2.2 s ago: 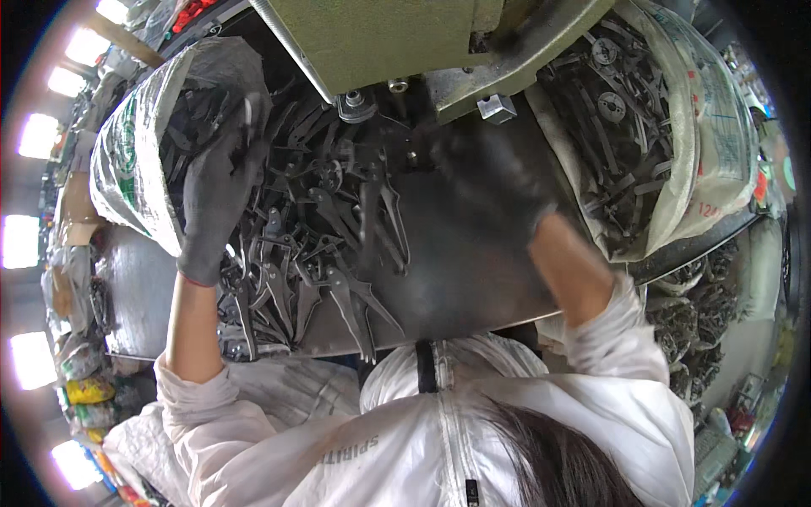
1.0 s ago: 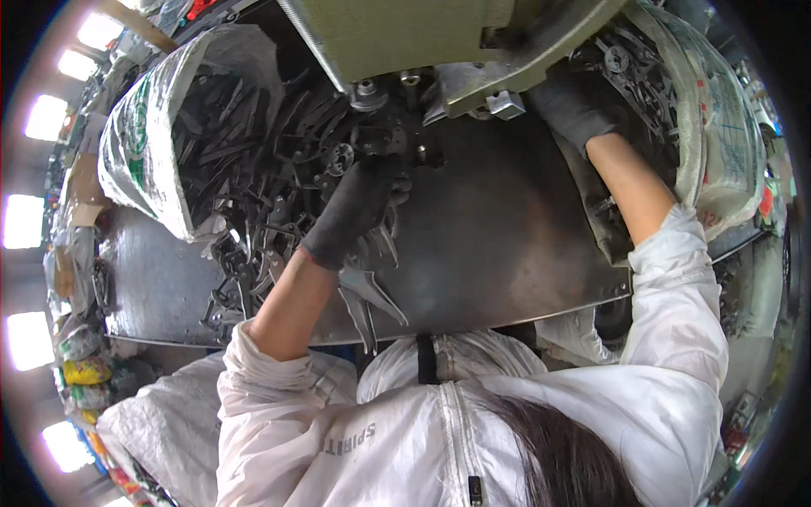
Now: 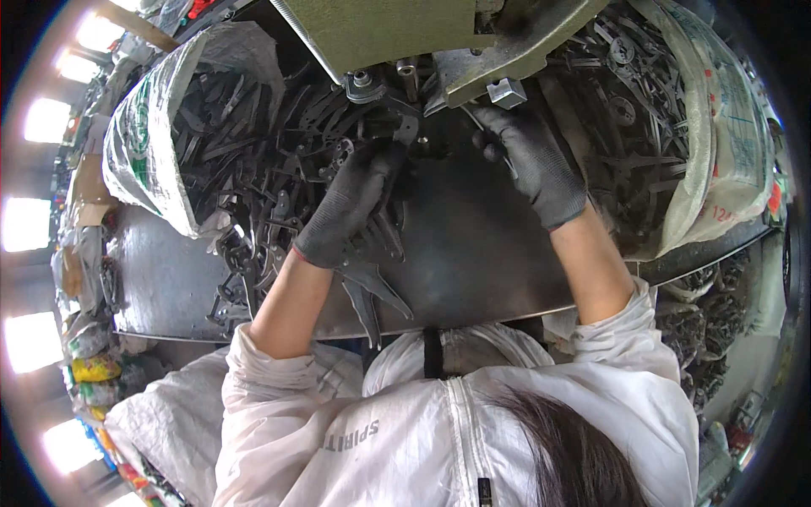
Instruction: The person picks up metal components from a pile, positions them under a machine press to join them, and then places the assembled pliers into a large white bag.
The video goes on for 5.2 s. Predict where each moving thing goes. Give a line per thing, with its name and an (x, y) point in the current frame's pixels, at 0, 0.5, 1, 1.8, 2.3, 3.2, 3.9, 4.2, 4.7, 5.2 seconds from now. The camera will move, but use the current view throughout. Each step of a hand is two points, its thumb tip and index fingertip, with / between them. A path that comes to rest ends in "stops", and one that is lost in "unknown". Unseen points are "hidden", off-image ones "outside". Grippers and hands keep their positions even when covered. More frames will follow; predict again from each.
flat steel plier handle: (399, 146) (404, 141) (407, 164) (422, 180) hidden hidden hidden hidden hidden hidden
steel plier half with jaw: (484, 129) (454, 130) (441, 140) (444, 152) hidden hidden hidden hidden hidden hidden
flat steel plier handle: hidden hidden hidden (343, 143) (408, 154) (399, 141) (406, 170) (400, 158) (414, 183) hidden
steel plier half with jaw: hidden hidden hidden hidden hidden (445, 132) (440, 143) (435, 142) (442, 156) hidden
flat steel plier handle: hidden hidden hidden hidden hidden hidden hidden hidden (202, 129) (405, 168)
left hand: (396, 155)/(405, 147) (399, 148)/(414, 141) (270, 118)/(270, 104) (342, 175)/(331, 157) (411, 175)/(404, 157) (405, 147)/(411, 138) (276, 92)/(265, 83) (255, 92)/(243, 80) (209, 162)/(211, 136) (403, 194)/(407, 175)
right hand: (476, 125)/(464, 114) (443, 141)/(437, 125) (445, 146)/(441, 145) (447, 158)/(443, 159) (522, 96)/(504, 77) (433, 132)/(427, 123) (436, 145)/(428, 132) (434, 138)/(431, 139) (437, 163)/(433, 163) (623, 171)/(611, 147)

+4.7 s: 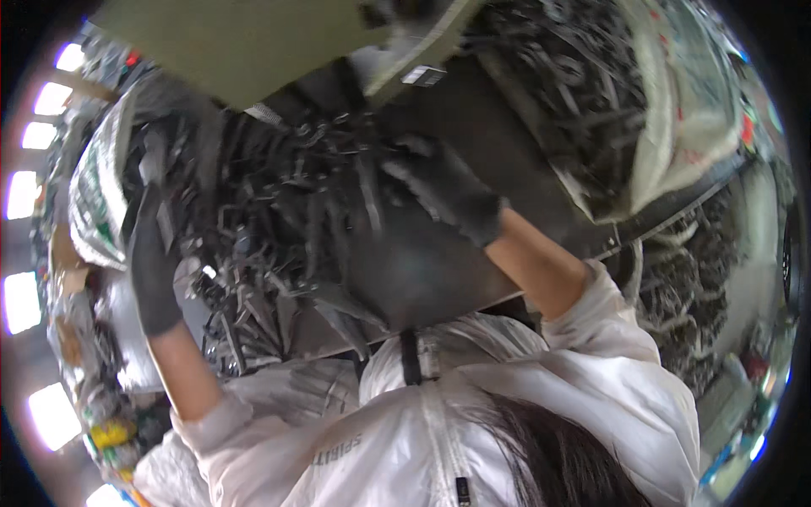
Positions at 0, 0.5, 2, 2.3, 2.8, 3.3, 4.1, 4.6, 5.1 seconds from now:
flat steel plier handle: (155, 177) (356, 174) (359, 187) (390, 183) (351, 283) hidden hidden hidden hidden
steel plier half with jaw: hidden hidden (394, 150) (402, 153) (361, 255) hidden hidden hidden hidden
large bunch of assembled pliers: hidden hidden (309, 263) (309, 263) (277, 283) (221, 288) (217, 255) (261, 265) hidden
left hand: (167, 208)/(165, 182) (358, 201)/(360, 180) (308, 174)/(318, 150) (225, 282)/(226, 253) (324, 312)/(328, 295) (268, 301)/(216, 303) (259, 256)/(232, 246) (329, 285)/(309, 275) unknown
right hand: (386, 163)/(383, 163) (585, 134)/(568, 111) (392, 157)/(387, 146) (399, 161)/(393, 157) (372, 286)/(368, 257) (307, 270)/(309, 204) (278, 230)/(270, 207) (380, 242)/(361, 242) unknown

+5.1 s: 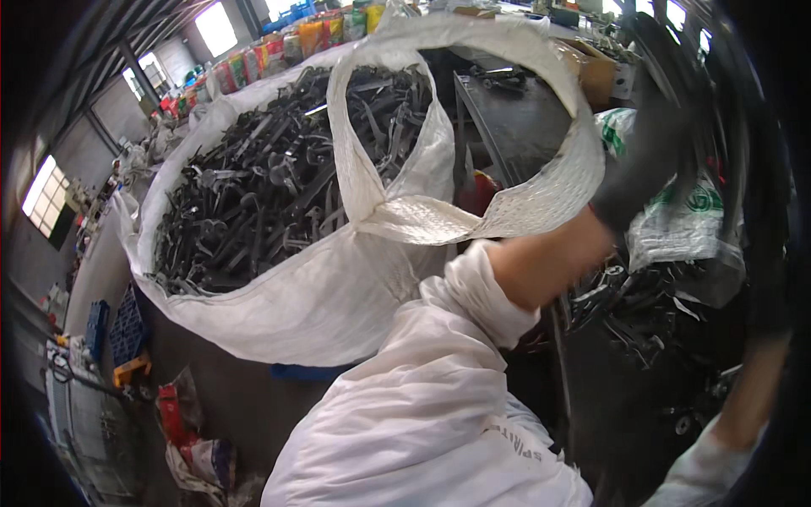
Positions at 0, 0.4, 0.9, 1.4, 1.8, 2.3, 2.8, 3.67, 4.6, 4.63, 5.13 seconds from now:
small bunch of assembled pliers: (605, 276) (605, 276) (625, 293) (642, 290) (649, 292) (675, 305) hidden hidden hidden hidden hidden
flat steel plier handle: hidden hidden hidden hidden hidden hidden hidden (643, 346) (682, 399) (683, 399) (677, 405)
left hand: (686, 185)/(662, 118) (569, 201)/(569, 192) (576, 247)/(576, 258) (624, 269)/(616, 265) (632, 274)/(629, 265) (638, 311)/(638, 281) (593, 105)/(608, 104) (655, 358)/(658, 352) (684, 399)/(677, 402) (686, 399)/(678, 404) (681, 404)/(671, 409)
right hand: (770, 220)/(745, 178) (716, 288)/(711, 269) (662, 337)/(655, 332) (669, 309)/(667, 303) (669, 305)/(664, 302) (680, 342)/(682, 337) (726, 231)/(731, 202) (704, 419)/(706, 416) (691, 423)/(691, 416) (690, 423)/(690, 417) (681, 423)/(681, 420)

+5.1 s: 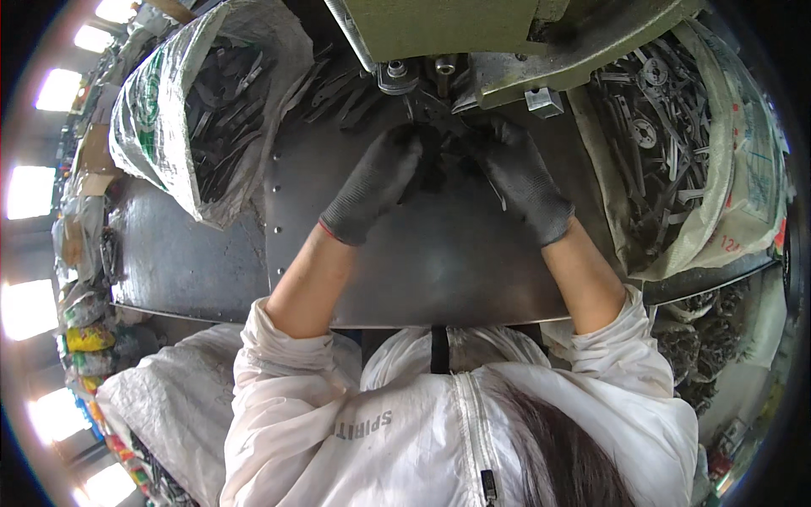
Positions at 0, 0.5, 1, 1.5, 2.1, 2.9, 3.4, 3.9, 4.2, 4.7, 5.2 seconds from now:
flat steel plier handle: (428, 137) (422, 153) (435, 185) (408, 231) (408, 231) (408, 231) (408, 231) (408, 231) (408, 231) (408, 231) hidden
steel plier half with jaw: (475, 142) (463, 138) (467, 169) (428, 215) (428, 215) (428, 215) (428, 215) (428, 215) (428, 215) (428, 215) hidden
flat steel plier handle: hidden hidden (406, 169) (392, 171) (394, 170) (423, 141) (420, 143) (420, 167) (434, 182) (407, 210) (381, 237)
steel plier half with jaw: hidden hidden hidden hidden (631, 212) (499, 145) (467, 150) (456, 139) (463, 153) (466, 151) (398, 221)
flat steel plier handle: hidden hidden hidden hidden hidden hidden hidden hidden hidden (453, 174) (375, 173)
left hand: (427, 132)/(436, 141) (360, 146)/(355, 132) (396, 174)/(403, 174) (394, 170)/(397, 174) (394, 170)/(406, 175) (414, 143)/(423, 141) (425, 144)/(437, 148) (353, 101)/(349, 90) (347, 121)/(336, 115) (435, 191)/(428, 165) (378, 177)/(379, 180)
right hand: (459, 140)/(456, 131) (459, 143)/(455, 138) (457, 163)/(453, 159) (628, 178)/(621, 174) (641, 213)/(637, 205) (486, 150)/(474, 129) (459, 142)/(449, 133) (459, 146)/(453, 135) (462, 162)/(456, 149) (454, 170)/(452, 155) (633, 148)/(635, 122)

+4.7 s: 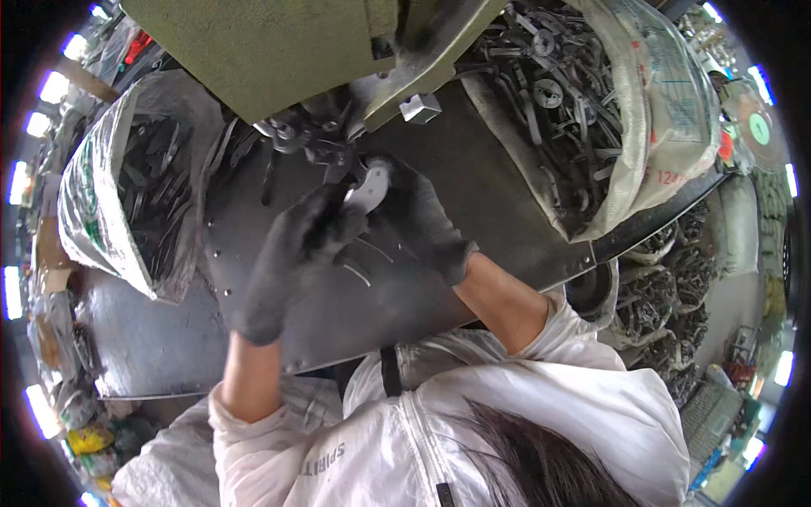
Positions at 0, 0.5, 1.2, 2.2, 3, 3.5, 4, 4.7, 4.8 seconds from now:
flat steel plier handle: (327, 245) (312, 276) (312, 276) (312, 276) (312, 276) (312, 276) (312, 276) hidden hidden
steel plier half with jaw: (370, 175) (325, 257) (325, 257) hidden hidden hidden hidden hidden hidden
flat steel plier handle: (360, 200) (296, 218) (298, 208) (322, 176) (320, 185) (329, 202) (340, 213) (364, 256) (364, 256)
steel plier half with jaw: hidden hidden (486, 108) (382, 163) (367, 168) (367, 171) (361, 174) hidden hidden
flat steel plier handle: hidden hidden hidden hidden hidden hidden (248, 160) (349, 188) (301, 206)
left hand: (345, 221)/(337, 199) (298, 221)/(301, 223) (299, 216)/(306, 218) (321, 184)/(328, 176) (332, 176)/(346, 174) (309, 178)/(309, 172) (247, 172)/(244, 166) (349, 226)/(343, 208) (321, 233)/(312, 217)
right hand: (365, 196)/(361, 182) (539, 121)/(536, 96) (494, 123)/(503, 93) (380, 150)/(367, 147) (360, 166)/(352, 161) (371, 178)/(366, 165) (364, 182)/(359, 173) (423, 191)/(409, 175) (452, 194)/(436, 179)

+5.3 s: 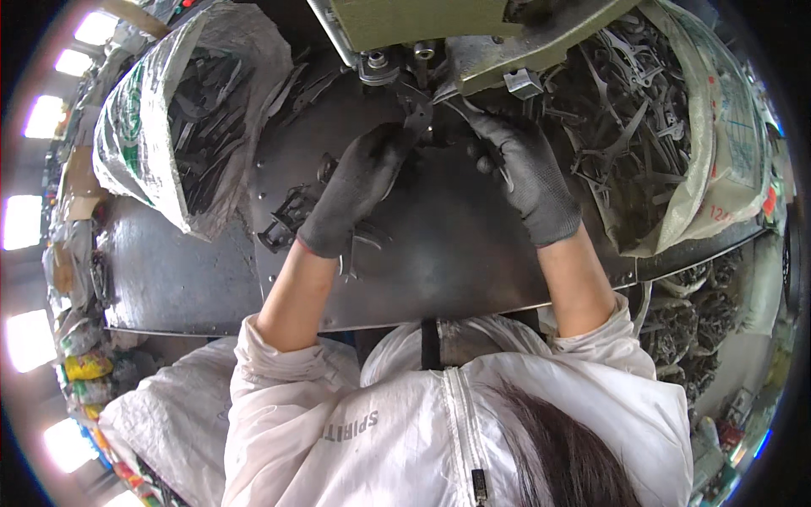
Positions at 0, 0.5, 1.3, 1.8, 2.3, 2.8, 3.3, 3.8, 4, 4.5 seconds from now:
flat steel plier handle: (408, 133) (406, 131) (401, 164) (441, 172) (387, 209) stops
steel plier half with jaw: (482, 129) (454, 129) (442, 133) (463, 139) (399, 200) stops
flat steel plier handle: hidden hidden hidden (279, 101) (387, 149) (368, 156) (381, 143) (388, 138) (392, 138) (395, 128)
steel plier half with jaw: hidden hidden hidden hidden hidden (550, 103) (454, 142) (461, 134) (474, 119) (440, 128)
left hand: (405, 137)/(408, 134) (401, 133)/(407, 132) (335, 106)/(339, 84) (273, 123)/(286, 121) (393, 173)/(400, 151) (381, 172)/(376, 170) (383, 145)/(392, 153) (385, 144)/(395, 153) (390, 145)/(396, 149) (396, 140)/(397, 124)
right hand: (477, 126)/(462, 113) (445, 138)/(440, 122) (446, 144)/(441, 135) (451, 152)/(446, 138) (556, 95)/(567, 62) (554, 91)/(562, 59) (512, 142)/(506, 114) (479, 152)/(470, 118) (485, 128)/(485, 103) (446, 138)/(443, 124)

